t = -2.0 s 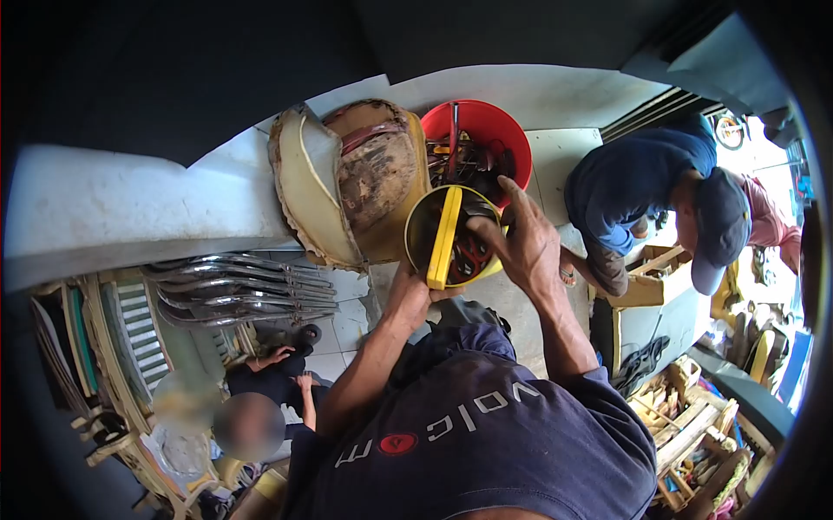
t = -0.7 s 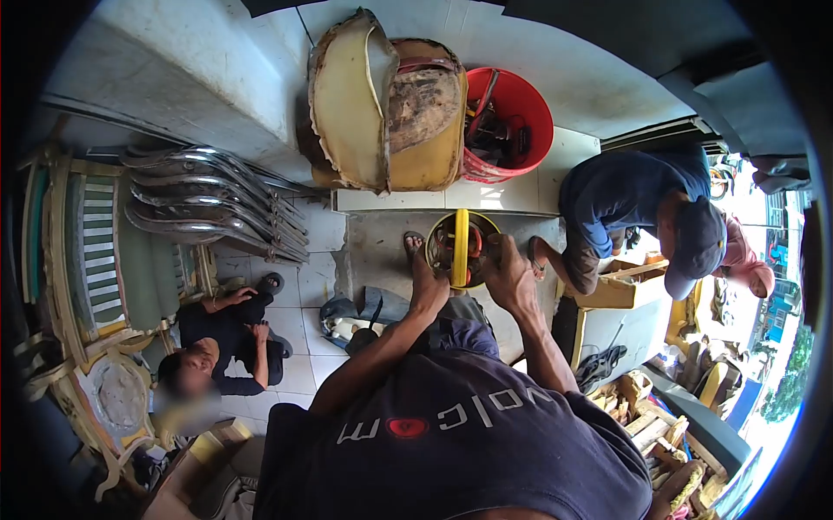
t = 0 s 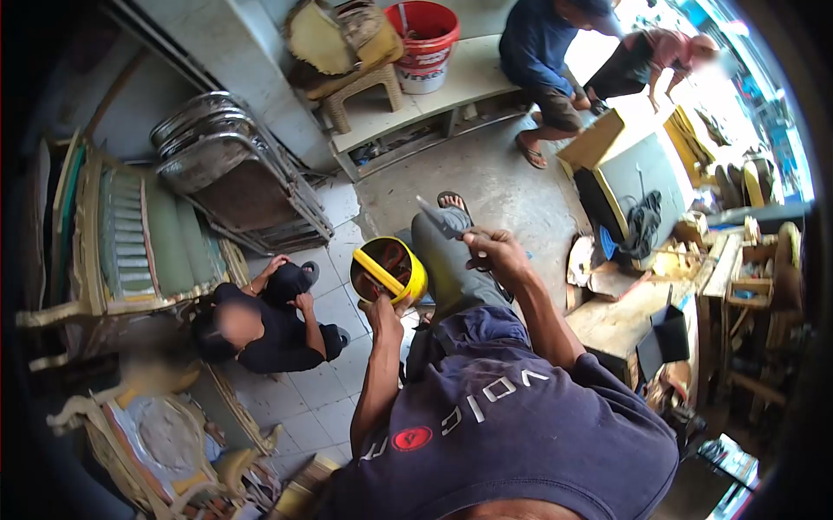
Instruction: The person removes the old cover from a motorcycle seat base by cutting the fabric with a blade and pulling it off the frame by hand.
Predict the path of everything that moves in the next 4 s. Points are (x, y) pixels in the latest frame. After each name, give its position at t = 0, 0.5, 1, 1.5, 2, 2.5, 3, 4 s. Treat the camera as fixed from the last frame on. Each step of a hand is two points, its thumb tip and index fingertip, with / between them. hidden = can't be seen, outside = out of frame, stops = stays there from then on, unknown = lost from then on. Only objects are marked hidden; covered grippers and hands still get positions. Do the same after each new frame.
yellow tin can with handle: (388, 272) (463, 309) (545, 300) (574, 301) (567, 298) stops
small metal blade tool: (440, 218) hidden hidden hidden hidden (509, 290) stops
left hand: (387, 289)/(370, 287) (455, 333)/(434, 312) (494, 296)/(492, 290) (480, 299)/(478, 282) (485, 290)/(481, 282) (490, 298)/(496, 292) (489, 288)/(490, 285) (491, 290)/(493, 288)
right hand: (468, 236)/(461, 234) (485, 305)/(499, 311) (555, 304)/(557, 307) (578, 311)/(575, 315) (525, 299)/(534, 290) (514, 299)/(514, 292) stops

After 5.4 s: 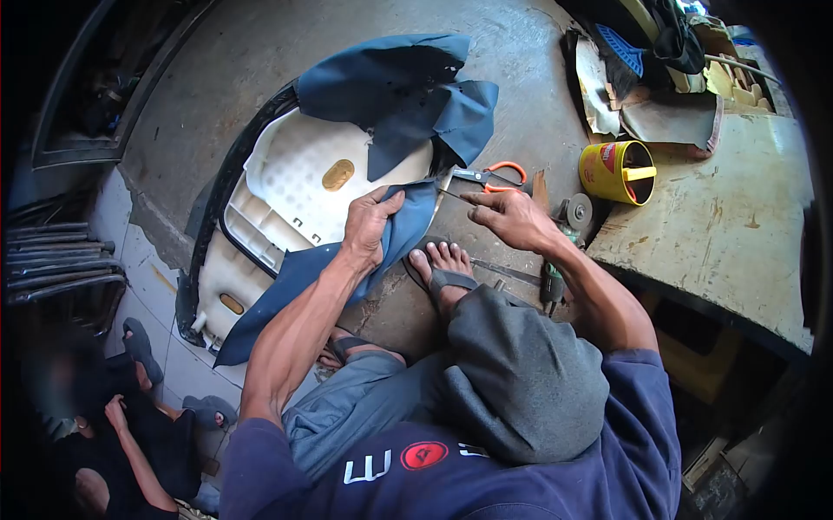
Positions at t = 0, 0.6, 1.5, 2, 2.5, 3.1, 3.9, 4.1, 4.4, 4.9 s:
white motorcycle seat base: (302, 201) (298, 202) (297, 202) (295, 206) (294, 204) (296, 206) (294, 206) (291, 201) (303, 192) (331, 196)
blue vinyl seat cover: (401, 107) (402, 100) (396, 94) (396, 97) (393, 93) (393, 98) (390, 91) (388, 85) (385, 63) (412, 51)
left hand: (404, 191)/(412, 186) (403, 190)/(412, 183) (394, 185)/(405, 176) (395, 187)/(405, 177) (393, 182)/(403, 171) (393, 185)/(406, 175) (404, 180)/(400, 167) (433, 183)/(402, 161) (441, 126)/(430, 148) (371, 359)/(348, 378)
right hand: (478, 214)/(467, 194) (468, 216)/(459, 198) (479, 211)/(469, 186) (477, 220)/(487, 215) (486, 210)/(473, 185) (472, 223)/(483, 218) (513, 200)/(519, 172) (425, 132)/(457, 111) (443, 101)/(441, 95) (461, 99)/(464, 97)

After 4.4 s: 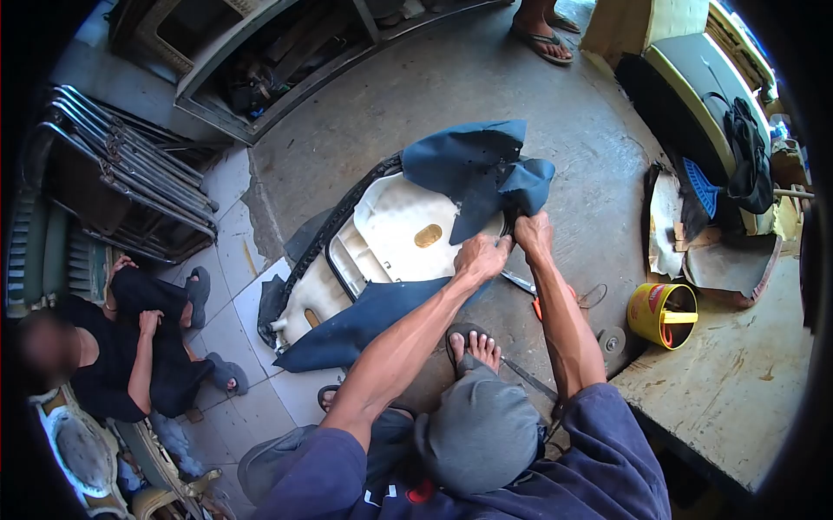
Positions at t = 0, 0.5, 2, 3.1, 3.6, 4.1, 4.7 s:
white motorcycle seat base: (388, 250) (409, 262) (417, 261) stops
blue vinyl seat cover: (479, 172) (494, 173) (509, 190) stops
small metal blade tool: hidden hidden (541, 301) (525, 289) (526, 289) (514, 296) (520, 294)
left hand: (508, 237)/(496, 252) (380, 388)/(357, 395) (366, 216)/(358, 209) stops
right hand: (519, 215)/(521, 210) (536, 217)/(541, 215) (536, 307)/(543, 296) (536, 299)/(532, 294) (533, 295)/(533, 291) (517, 291)/(519, 286) (527, 304)/(527, 298)

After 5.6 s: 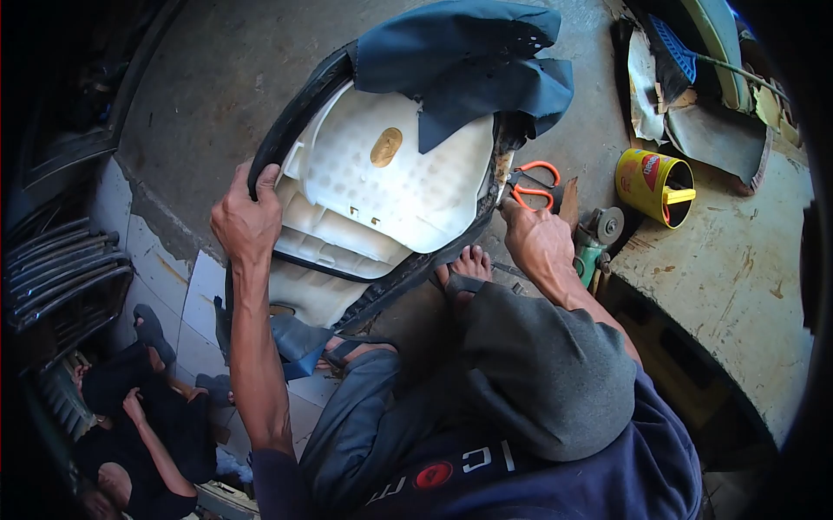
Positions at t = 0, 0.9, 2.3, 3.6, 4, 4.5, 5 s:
small metal blade tool: (501, 207) (497, 215) (494, 226) (483, 229) (479, 231) (479, 234) (483, 238)
right hand: (512, 219)/(509, 211) (505, 225)/(508, 216) (514, 237)/(513, 229) (492, 231)/(490, 232) (493, 239)/(495, 237) (486, 233)/(486, 229) (489, 236)/(489, 231)

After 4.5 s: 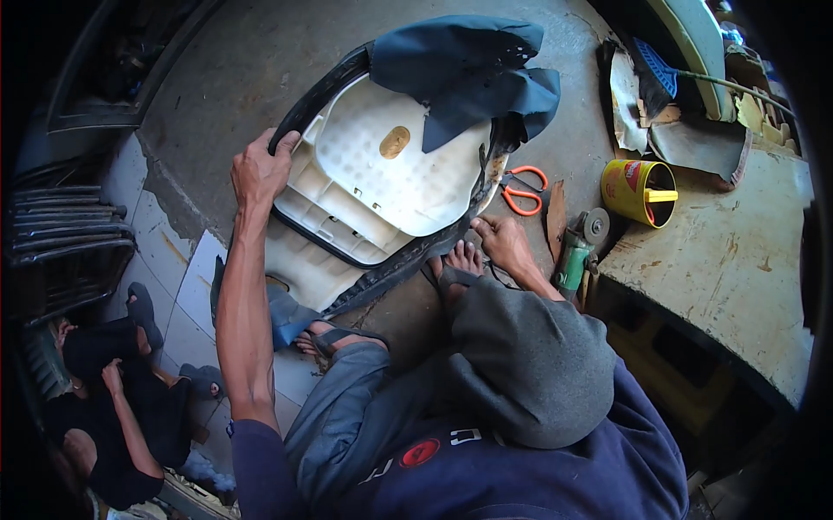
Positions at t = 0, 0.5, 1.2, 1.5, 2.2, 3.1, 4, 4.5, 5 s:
small metal blade tool: (471, 224) (475, 227) (475, 229) (468, 235) (482, 236) (511, 151) stops
left hand: (295, 132)/(280, 130) (295, 128)/(280, 127) (298, 140)/(285, 137) (296, 128)/(282, 127) (293, 137)/(280, 132) (470, 231)/(459, 228) (483, 178)/(493, 170) (318, 348)/(308, 332) (483, 208)/(485, 202)
right hand: (478, 221)/(478, 220) (480, 224)/(480, 222) (487, 238)/(487, 234) (472, 231)/(474, 235) (485, 238)/(487, 239) (504, 153)/(499, 159) (505, 153)/(499, 156) (507, 150)/(499, 156) (509, 158)/(494, 166)

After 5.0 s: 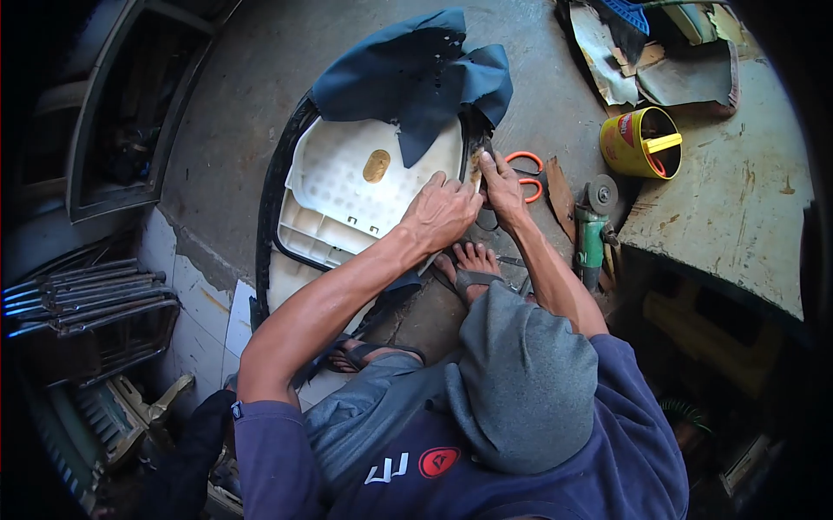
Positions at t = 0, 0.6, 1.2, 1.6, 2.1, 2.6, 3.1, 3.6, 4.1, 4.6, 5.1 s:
white motorcycle seat base: (357, 211) (356, 213) (355, 213) (355, 212) (356, 217) (356, 214) (353, 214) (338, 196) (348, 200) (354, 198) (354, 195)
blue vinyl seat cover: (416, 81) (410, 82) (409, 85) (409, 85) (409, 85) (409, 85) (409, 85) (375, 66) stops
small metal blade tool: (488, 148) (487, 145) (486, 144) (485, 141) (485, 139) (489, 141) (485, 148) (473, 131) (455, 183) (455, 177) (451, 184)
narrow blue fabric strip: hidden hidden (441, 254) (349, 355) (339, 376) (329, 399) (220, 320) stops
left hand: (467, 208)/(469, 202) (393, 311)/(379, 306) (433, 259)/(430, 281) (323, 363)/(320, 384) (301, 350)/(273, 327) (312, 397)/(309, 397) (274, 233)/(265, 227) (255, 209)/(249, 216) (271, 214)/(262, 220) (276, 212)/(269, 217) (274, 212)/(270, 217)
right hand: (484, 152)/(474, 163) (478, 150)/(470, 158) (479, 149)/(475, 159) (480, 147)/(476, 151) (476, 145)/(475, 150) (481, 146)/(480, 147) (484, 151)/(468, 157) (473, 142)/(475, 136) (466, 188)/(460, 178) (472, 190)/(465, 177) (453, 188)/(458, 192)

